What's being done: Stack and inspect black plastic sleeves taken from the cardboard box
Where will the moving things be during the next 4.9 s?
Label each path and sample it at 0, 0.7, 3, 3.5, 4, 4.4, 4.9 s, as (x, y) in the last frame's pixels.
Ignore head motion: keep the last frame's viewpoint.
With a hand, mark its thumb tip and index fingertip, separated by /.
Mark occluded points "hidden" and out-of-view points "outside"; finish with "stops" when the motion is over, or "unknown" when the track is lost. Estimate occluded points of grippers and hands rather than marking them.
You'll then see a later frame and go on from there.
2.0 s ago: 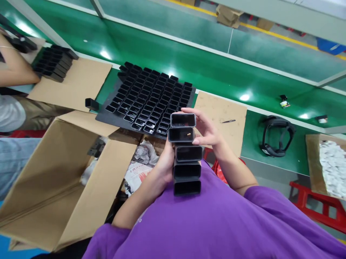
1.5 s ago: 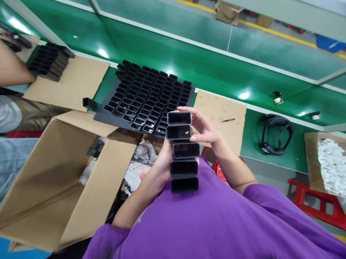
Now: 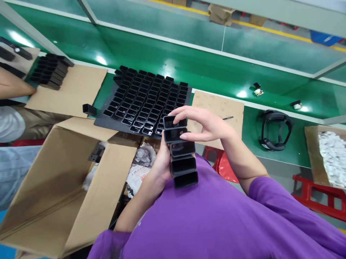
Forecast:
black plastic sleeve: (182, 149) (181, 132) (165, 158) (159, 140) (156, 129) (158, 127) (153, 130)
pair of black plastic sleeves: (175, 128) (201, 119) (200, 122) stops
pair of black plastic sleeves: (184, 173) (184, 159) (182, 191) (175, 169) (170, 153) (172, 149) (170, 153)
left hand: (170, 128)/(189, 140) (169, 125)/(190, 132) (142, 141)/(175, 139) unknown
right hand: (182, 140)/(174, 127) (201, 120)/(203, 120) (197, 166)/(188, 171) (188, 175)/(180, 130) (178, 175)/(172, 125) (178, 172)/(178, 122) (178, 177)/(176, 127)

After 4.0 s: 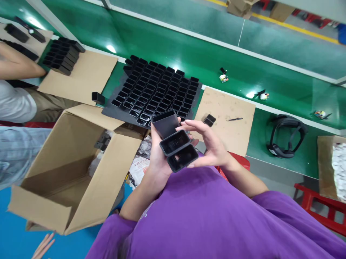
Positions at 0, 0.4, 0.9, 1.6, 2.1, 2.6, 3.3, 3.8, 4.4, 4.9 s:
black plastic sleeve: (165, 124) (168, 122) (163, 124) (161, 124) (162, 127) (164, 131) (166, 132) (168, 136) (167, 134) (180, 131)
pair of black plastic sleeves: (179, 150) (181, 146) (179, 150) (179, 152) (181, 154) (182, 157) (183, 158) (181, 161) (181, 159) (187, 172)
left hand: (156, 116)/(179, 116) (156, 120)/(182, 120) (148, 120)/(173, 116) (135, 119)/(167, 115) (131, 119)/(169, 118) (129, 124)/(171, 119) (132, 131)/(170, 122) (133, 139)/(164, 122) (134, 131)/(170, 123) (152, 118)/(186, 120)
right hand: (186, 173)/(186, 121) (187, 170)/(192, 118) (186, 175)/(190, 124) (187, 172)/(187, 126) (188, 171)/(188, 129) (189, 174)/(193, 131) (190, 171)/(191, 135) (189, 168)/(180, 152) (188, 170)/(181, 157) unknown

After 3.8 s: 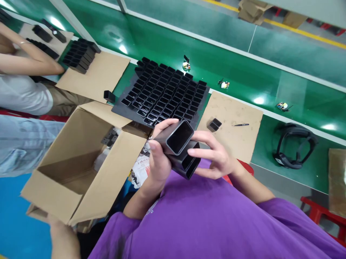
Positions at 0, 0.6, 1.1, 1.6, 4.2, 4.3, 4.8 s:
black plastic sleeve: (176, 138) (176, 136) (188, 134) (197, 130) (178, 120) (177, 118) (182, 137)
pair of black plastic sleeves: (188, 163) (188, 161) (193, 174) (195, 174) (182, 159) (183, 151) (195, 140)
left hand: (146, 139)/(173, 124) (147, 131)/(178, 125) (163, 120)/(194, 123) (171, 118)/(190, 117) (151, 98)/(190, 112) (151, 98)/(185, 110) (174, 125)/(182, 133)

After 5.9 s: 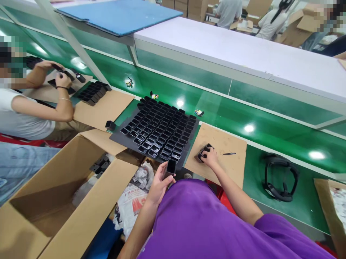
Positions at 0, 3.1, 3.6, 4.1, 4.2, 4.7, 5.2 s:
black plastic sleeve: (171, 168) hidden hidden (103, 173) (92, 168) (72, 167) (75, 199)
pair of black plastic sleeves: (208, 149) (112, 104) (106, 100) (108, 98) stops
pair of black plastic sleeves: (202, 155) (108, 109) (102, 105) stops
right hand: (202, 157)/(201, 157) (115, 110)/(115, 103) (105, 101)/(107, 95) (111, 125)/(114, 119) (108, 124)/(111, 120) (87, 161)/(67, 151) (88, 206)/(58, 179)

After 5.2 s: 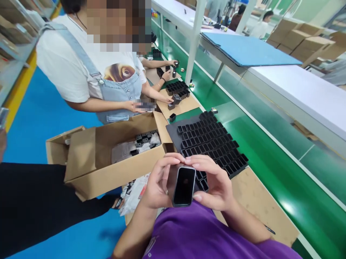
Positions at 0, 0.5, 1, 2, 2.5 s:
black plastic sleeve: (183, 186) (177, 211) (178, 228) (185, 194) (185, 182)
left hand: (183, 206)/(177, 164) (181, 230)/(170, 182) (181, 237)/(172, 197) (193, 208)/(186, 178) (189, 192)/(187, 168)
right hand: (192, 202)/(193, 167) (190, 228)/(194, 196) (189, 246)/(194, 224) (187, 213)/(191, 182) (186, 198)/(189, 169)

